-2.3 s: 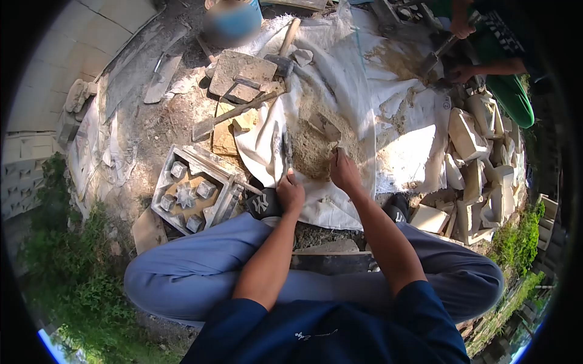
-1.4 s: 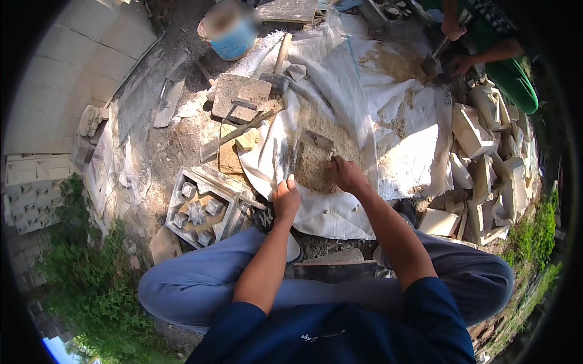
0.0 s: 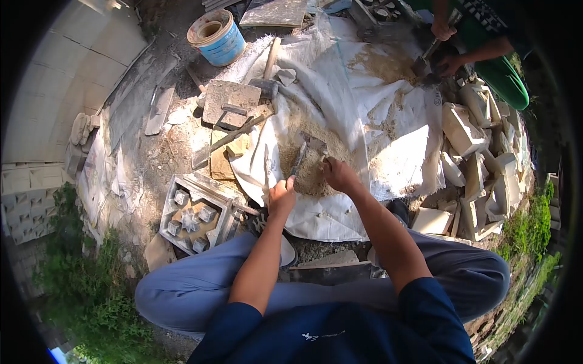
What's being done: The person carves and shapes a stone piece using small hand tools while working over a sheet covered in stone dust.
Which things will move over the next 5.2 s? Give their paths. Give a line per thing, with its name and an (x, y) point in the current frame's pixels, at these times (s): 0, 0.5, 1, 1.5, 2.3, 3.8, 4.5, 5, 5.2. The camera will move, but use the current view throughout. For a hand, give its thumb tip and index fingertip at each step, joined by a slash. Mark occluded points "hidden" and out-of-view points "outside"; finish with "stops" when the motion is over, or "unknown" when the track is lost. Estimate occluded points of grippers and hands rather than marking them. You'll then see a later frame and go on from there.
metal masonry trowel: (316, 145) (316, 147) (313, 147) (313, 147) (312, 147) (311, 148) (299, 144) stops
narrow metal scraper: (298, 161) (296, 159) (301, 165) (302, 162) (290, 163) (290, 164) (277, 175) (283, 165) (281, 166)
left hand: (290, 178)/(288, 186) (295, 178)/(291, 183) (292, 182)/(288, 189) (296, 183)/(292, 190) (285, 182)/(282, 184) (288, 180)/(284, 188) (285, 193)/(288, 202) (289, 182)/(290, 195) (284, 181)/(283, 189)

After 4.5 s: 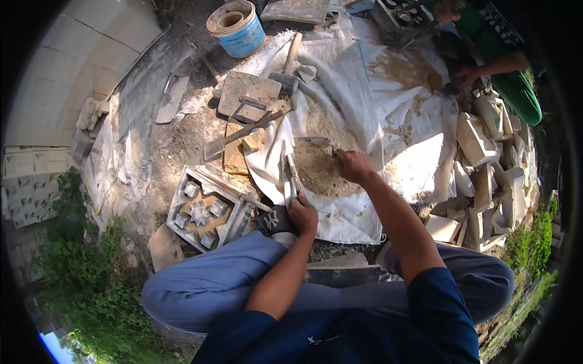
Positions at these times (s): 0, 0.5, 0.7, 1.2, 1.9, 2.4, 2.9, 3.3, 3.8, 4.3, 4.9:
metal masonry trowel: (318, 143) (321, 143) (319, 142) (321, 142) (322, 143) (322, 141) (321, 142) (321, 140) (322, 142) (322, 141) (368, 138)
narrow metal scraper: (293, 173) (300, 163) (298, 164) (295, 161) (303, 161) (311, 160) (300, 163) (306, 160) (307, 160) (302, 161) (302, 163)
left hand: (300, 192)/(302, 201) (306, 181)/(304, 193) (300, 179)/(298, 187) (302, 178)/(301, 188) (306, 181)/(305, 190) (312, 178)/(308, 188) (304, 179)/(302, 185) (304, 179)/(301, 187) (309, 180)/(305, 189) (305, 181)/(302, 190) (301, 180)/(301, 194)
right hand: (336, 160)/(339, 156) (335, 161)/(339, 159) (335, 161)/(339, 159) (335, 160)/(339, 159) (334, 162)/(338, 160) (333, 158)/(337, 155) (334, 163)/(338, 162) (333, 159)/(337, 158) (333, 163)/(338, 160) (333, 163)/(338, 160) (370, 159)/(373, 159)

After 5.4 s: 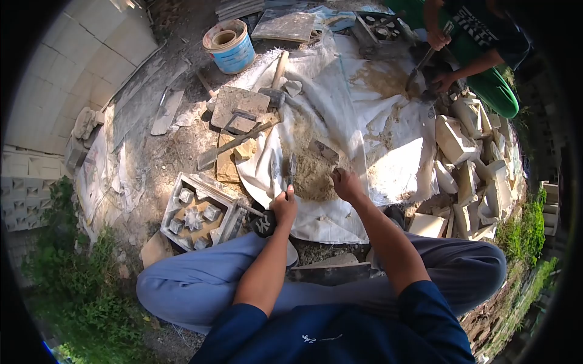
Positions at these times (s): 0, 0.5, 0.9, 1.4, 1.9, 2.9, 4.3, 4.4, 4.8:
metal masonry trowel: (326, 153) (330, 154) (329, 156) (329, 158) (329, 156) (335, 155) (341, 157) stops
narrow metal scraper: (291, 170) (314, 167) (312, 169) (308, 165) (308, 165) (316, 172) (322, 170) (325, 176) (325, 170)
left hand: (291, 186)/(288, 199) (310, 182)/(302, 193) (307, 184)/(298, 192) (306, 181)/(301, 192) (305, 183)/(300, 191) (310, 190)/(301, 195) (317, 189)/(309, 194) stops
right hand: (333, 173)/(337, 175) (337, 174)/(341, 177) (337, 177)/(340, 177) (335, 179)/(339, 178) (335, 178)/(339, 179) (340, 179)/(343, 182) (344, 181)/(346, 183) stops

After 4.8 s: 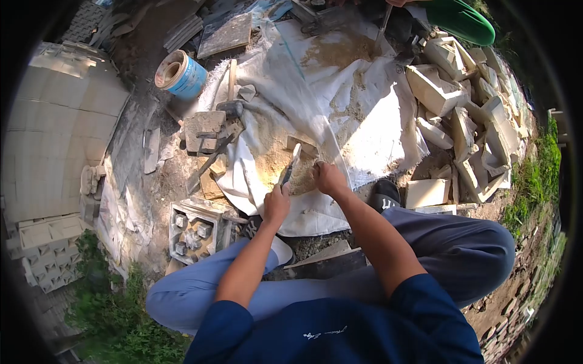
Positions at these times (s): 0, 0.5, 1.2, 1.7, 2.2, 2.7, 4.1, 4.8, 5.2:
metal masonry trowel: (306, 148) (305, 148) (304, 149) (324, 169) (289, 167) (273, 194) (290, 168) (287, 120) (282, 138)
narrow metal scraper: (291, 165) (300, 174) (294, 175) (254, 179) (252, 175) (246, 177) (265, 177) (261, 175) (261, 174)
left hand: (287, 184)/(282, 192) (294, 189)/(288, 195) (291, 189)/(285, 198) (257, 189)/(260, 200) (254, 188)/(260, 199) (246, 189)/(256, 198) (268, 191)/(271, 201) (263, 191)/(272, 202) (263, 189)/(271, 200)
right hand: (315, 169)/(319, 171) (314, 169)/(318, 170) (312, 170)/(318, 171) (319, 188)/(325, 194) (289, 191)/(294, 194) (287, 214)/(292, 210) (292, 182)/(298, 190) (297, 135)/(305, 136) (298, 153)/(303, 153)

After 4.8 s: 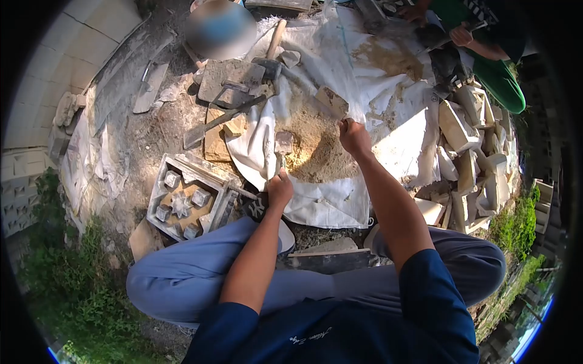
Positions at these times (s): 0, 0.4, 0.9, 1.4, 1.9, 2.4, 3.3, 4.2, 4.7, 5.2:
metal masonry trowel: (334, 104) (321, 119) (336, 142) (338, 153) stops
narrow metal scraper: (282, 149) (283, 148) (283, 149) (308, 163) (315, 160) (312, 158) (314, 160) (319, 164) (324, 164) (329, 168)
left hand: (283, 168)/(284, 181) (284, 166)/(285, 179) (282, 167)/(285, 181) (304, 182)/(295, 185) (309, 178)/(299, 185) (308, 175)/(299, 182) (309, 178)/(298, 184) (315, 180)/(304, 188) (318, 184)/(306, 193) (322, 186)/(311, 190)
right hand: (341, 122)/(345, 125) (334, 140)/(337, 142) (348, 164)/(350, 164) (349, 178)/(350, 174) (347, 176)/(350, 173) (344, 178)/(347, 173) (346, 183)/(351, 158) (345, 179)/(353, 156) stops

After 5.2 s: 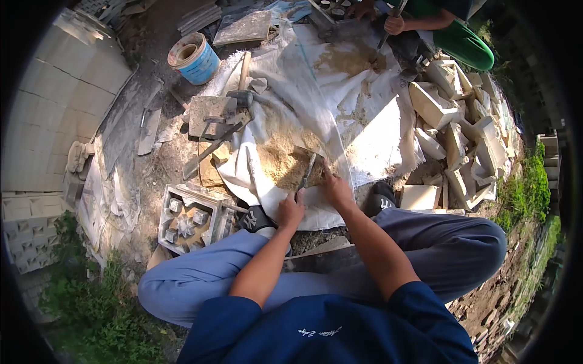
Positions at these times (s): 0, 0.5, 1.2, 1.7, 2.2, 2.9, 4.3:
metal masonry trowel: (312, 155) (329, 155) (327, 159) stops
narrow metal scraper: (307, 173) (307, 177) (312, 171) (320, 174) (314, 179) (311, 172) (292, 165)
left hand: (302, 190)/(296, 197) (303, 192)/(296, 199) (309, 189)/(302, 195) (315, 191)/(308, 197) (310, 195)/(302, 200) (304, 191)/(297, 195) (292, 182)/(288, 189)
right hand: (323, 182)/(326, 159) (334, 183)/(344, 161) (329, 189)/(339, 166) stops

